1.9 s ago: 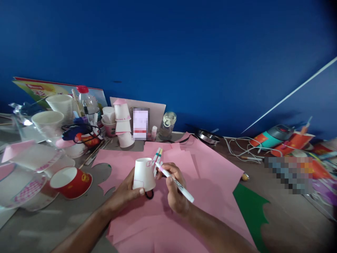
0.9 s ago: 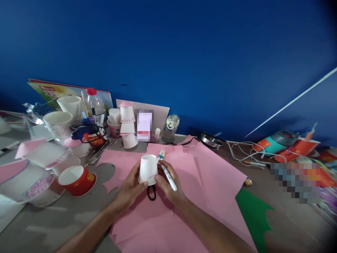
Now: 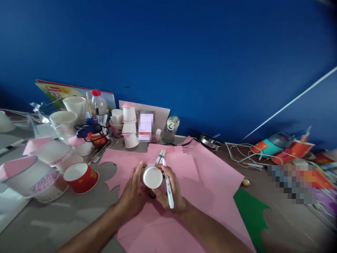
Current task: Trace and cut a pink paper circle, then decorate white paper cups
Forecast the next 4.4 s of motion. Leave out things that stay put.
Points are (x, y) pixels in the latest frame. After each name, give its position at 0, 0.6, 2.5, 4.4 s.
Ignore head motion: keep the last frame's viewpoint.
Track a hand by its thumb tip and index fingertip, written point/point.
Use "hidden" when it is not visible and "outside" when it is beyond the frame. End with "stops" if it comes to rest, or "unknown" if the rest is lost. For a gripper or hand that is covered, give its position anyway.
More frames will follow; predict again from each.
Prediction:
white paper cup with drawings: (152, 176) (152, 176) (153, 170) (156, 164)
white marker with pink tip: (168, 189) (166, 189) hidden (167, 178)
left hand: (145, 182)/(142, 163) (147, 184)/(142, 163) (141, 180)/(143, 173) (154, 186)/(149, 160)
right hand: (155, 188)/(163, 167) (155, 190)/(162, 174) unknown

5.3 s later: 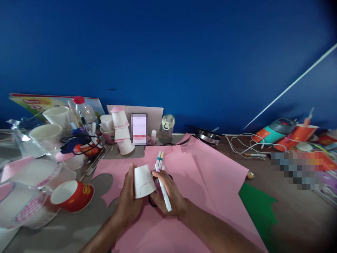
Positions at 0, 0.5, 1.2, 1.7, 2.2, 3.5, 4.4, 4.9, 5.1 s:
white paper cup with drawings: (144, 181) (144, 181) (144, 181) (137, 166) stops
white marker with pink tip: (163, 191) (172, 190) (172, 175) (163, 177) (162, 177) (172, 170) (171, 182) stops
white marker with green band: (161, 161) (161, 161) (161, 161) (161, 161) (161, 161) (152, 171) (153, 186) stops
pale yellow marker cap: (162, 154) (162, 154) (162, 154) (162, 154) (162, 154) (166, 165) hidden hidden hidden
left hand: (139, 190)/(134, 166) (147, 188)/(138, 168) (145, 187)/(134, 166) (141, 185)/(131, 164) (144, 189)/(151, 181) (143, 183)/(147, 182) (150, 194)/(157, 192) (151, 194)/(156, 199) (151, 192)/(155, 200)
right hand: (153, 195)/(153, 174) (165, 190)/(163, 172) (166, 173)/(168, 160) (160, 177)/(156, 166) (160, 180)/(155, 165) (165, 169)/(167, 157) (158, 179)/(158, 176) (159, 181)/(157, 180) (161, 179)/(158, 178)

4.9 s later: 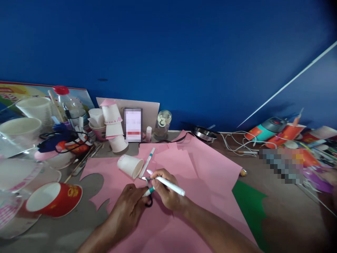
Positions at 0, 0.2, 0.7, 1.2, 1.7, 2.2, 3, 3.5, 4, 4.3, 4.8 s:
white marker with pink tip: (167, 183) (167, 184) (170, 170) (168, 170) (165, 171) (155, 184) (153, 199) (168, 198) (165, 200) (162, 197) (161, 205)
white marker with green band: (148, 192) (148, 192) (148, 186) (144, 182) (137, 185) (135, 187) (131, 192) (118, 188) (119, 188) (122, 188) (124, 188)
pale yellow marker cap: hidden hidden (159, 170) (155, 167) (152, 165) stops
white marker cap: (156, 184) (156, 184) (156, 184) (156, 184) (156, 184) hidden hidden (134, 180) (134, 182) (137, 185) (138, 191)
left hand: (145, 195)/(150, 199) (145, 192)/(149, 201) (146, 188)/(145, 201) (143, 185)/(144, 194) (142, 185)/(142, 185) (142, 185)/(143, 185) (148, 192)/(146, 193) (134, 179)/(135, 180) (130, 178)/(134, 180) (134, 181)/(137, 184) (132, 185)/(138, 190)
right hand: (154, 181)/(151, 180) (156, 180)/(153, 177) (160, 171)/(159, 162) (161, 169)/(162, 157) (161, 168)/(158, 160) (152, 182)/(147, 176) (146, 197)/(139, 190) (166, 207)/(154, 185) (161, 201)/(146, 198) (156, 198)/(145, 191) (156, 206)/(143, 197)

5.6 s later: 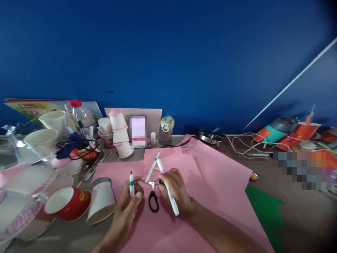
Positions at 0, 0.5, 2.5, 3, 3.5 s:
white paper cup with drawings: (102, 202) (102, 202) (93, 207) (143, 177) (140, 181)
white marker with pink tip: (168, 188) (160, 163) stops
white marker with green band: (132, 188) (144, 191) (105, 195) (158, 179) (160, 179)
white marker cap: (160, 164) (161, 157) stops
left hand: (140, 189)/(143, 183) (151, 197)/(153, 194) unknown
right hand: (162, 186)/(156, 175) (162, 186)/(153, 173) (98, 226)/(94, 186) (147, 196)/(147, 168) (151, 199)/(152, 166)

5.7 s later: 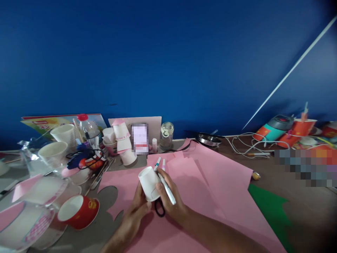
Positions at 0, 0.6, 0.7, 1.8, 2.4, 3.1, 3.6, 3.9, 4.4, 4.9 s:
white paper cup with drawings: (150, 183) (139, 178) (140, 179) (141, 179) (141, 178) (141, 178) (138, 180) (137, 182) (134, 184) (133, 179)
white marker with green band: (165, 186) (168, 193) (169, 192) (167, 192) (168, 192) (171, 193) (170, 173) (164, 179) (167, 175) (162, 200)
pale yellow marker cap: (158, 175) (158, 175) (158, 175) (158, 175) (158, 175) (158, 175) (158, 175) (158, 174) (160, 173) (147, 196)
left hand: (151, 199)/(148, 176) (145, 188)/(145, 179) stops
right hand: (158, 184)/(156, 169) (162, 190)/(152, 186) (160, 187)/(152, 187) (158, 187)/(152, 188) (159, 186)/(153, 187) (162, 186)/(156, 178) (166, 173)/(165, 161) (163, 181)/(156, 171) (162, 176)/(160, 170) (154, 200)/(148, 194)

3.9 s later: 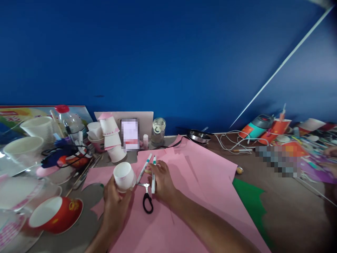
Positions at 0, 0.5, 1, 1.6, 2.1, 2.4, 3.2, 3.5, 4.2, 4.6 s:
white marker with green band: (154, 176) (157, 172) (150, 198) (152, 216) (162, 187) (162, 183) (158, 192) (161, 202) (166, 155) (157, 148)
pale yellow marker cap: (148, 171) (150, 169) (135, 193) (129, 188) (134, 187) (135, 189) (137, 202) (137, 210) (170, 143) (167, 144)
right hand: (153, 178)/(146, 168) (152, 173)/(150, 167) (143, 198)/(136, 192) (145, 233)/(132, 205) (159, 182)/(144, 187) (159, 175)/(146, 188) (150, 186)/(139, 202) (153, 195)/(138, 213) (161, 160)/(166, 147) (145, 181)/(140, 171)

